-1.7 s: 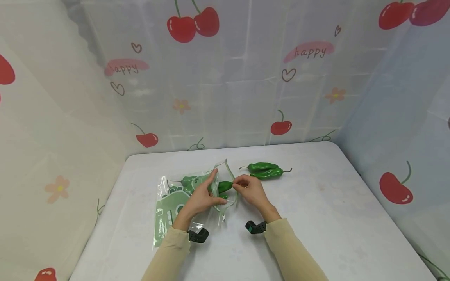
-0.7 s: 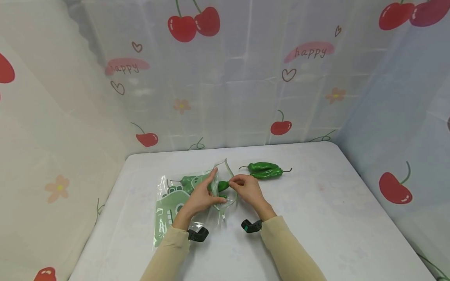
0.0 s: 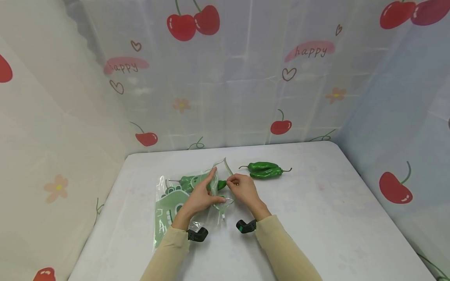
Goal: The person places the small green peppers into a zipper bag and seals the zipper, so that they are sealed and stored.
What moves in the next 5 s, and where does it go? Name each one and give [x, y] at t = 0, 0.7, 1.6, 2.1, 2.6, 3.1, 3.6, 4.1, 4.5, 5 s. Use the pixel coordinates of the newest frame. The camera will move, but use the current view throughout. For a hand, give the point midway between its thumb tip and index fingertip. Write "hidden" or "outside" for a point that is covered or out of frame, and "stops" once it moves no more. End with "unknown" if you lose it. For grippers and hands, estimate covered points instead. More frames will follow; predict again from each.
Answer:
right hand: [229, 182] [231, 180] [243, 181] [255, 179] [264, 172] [269, 167] [273, 168] [274, 171] [275, 174] [276, 177]

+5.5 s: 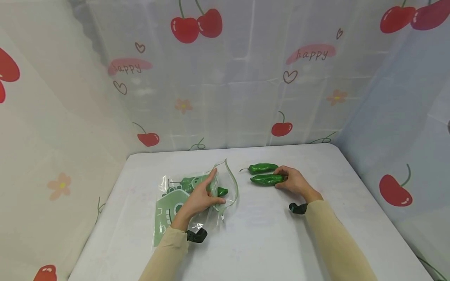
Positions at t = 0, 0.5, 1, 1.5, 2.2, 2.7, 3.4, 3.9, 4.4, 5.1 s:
small green pepper: [267, 180] [266, 181] [264, 184] [262, 184] [256, 183] [249, 184] [241, 184] [236, 186] [232, 188] [228, 189]
right hand: [277, 180] [275, 182] [274, 185] [273, 186] [267, 185] [259, 185] [252, 184] [246, 186] [242, 187] [239, 188]

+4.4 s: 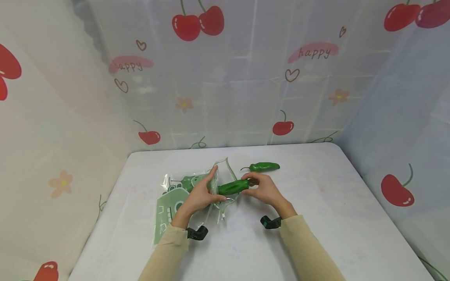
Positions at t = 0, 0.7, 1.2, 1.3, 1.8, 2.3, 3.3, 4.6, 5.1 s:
small green pepper: [233, 187] [229, 188] [227, 189] [226, 189] [224, 190] [223, 190] [221, 189] [217, 188] [216, 188]
right hand: [243, 186] [240, 187] [239, 188] [238, 189] [236, 190] [236, 190] [236, 187] [233, 185] [231, 184]

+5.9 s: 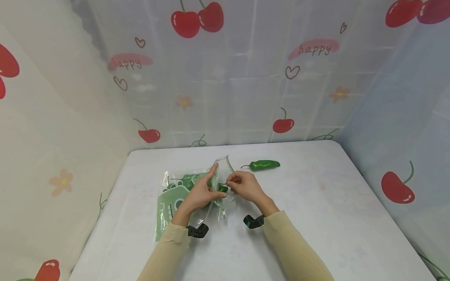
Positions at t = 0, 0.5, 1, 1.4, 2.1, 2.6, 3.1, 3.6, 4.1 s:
right hand: [229, 183] [225, 183] [224, 183] [228, 181] [242, 173] [256, 169] [266, 168] [269, 164] [267, 162]

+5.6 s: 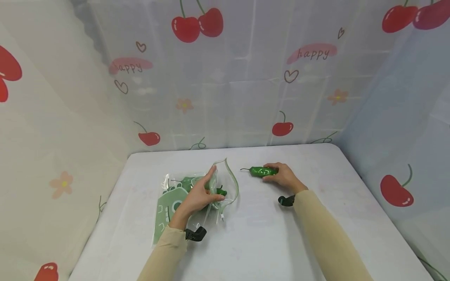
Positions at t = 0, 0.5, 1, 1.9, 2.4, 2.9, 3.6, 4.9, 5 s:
small green pepper: [264, 172] [264, 177] [264, 181] [266, 187] [261, 187] [256, 189] [246, 189] [235, 188] [234, 188]
right hand: [265, 173] [266, 178] [266, 181] [267, 188] [262, 188] [257, 190] [248, 190] [239, 188] [238, 188]

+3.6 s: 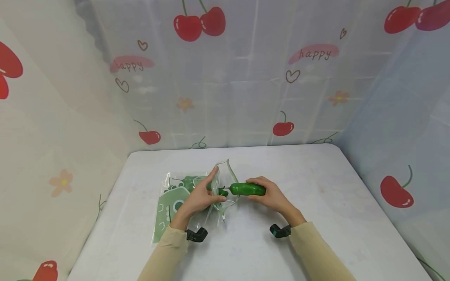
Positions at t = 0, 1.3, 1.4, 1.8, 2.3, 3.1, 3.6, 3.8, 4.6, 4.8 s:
small green pepper: [247, 189] [236, 188] [235, 188] [234, 188] [233, 188] [230, 187] [228, 190] [227, 189] stops
right hand: [249, 190] [239, 188] [239, 188] [237, 189] [236, 188] [233, 188] [230, 190] [231, 188] [235, 186] [236, 186]

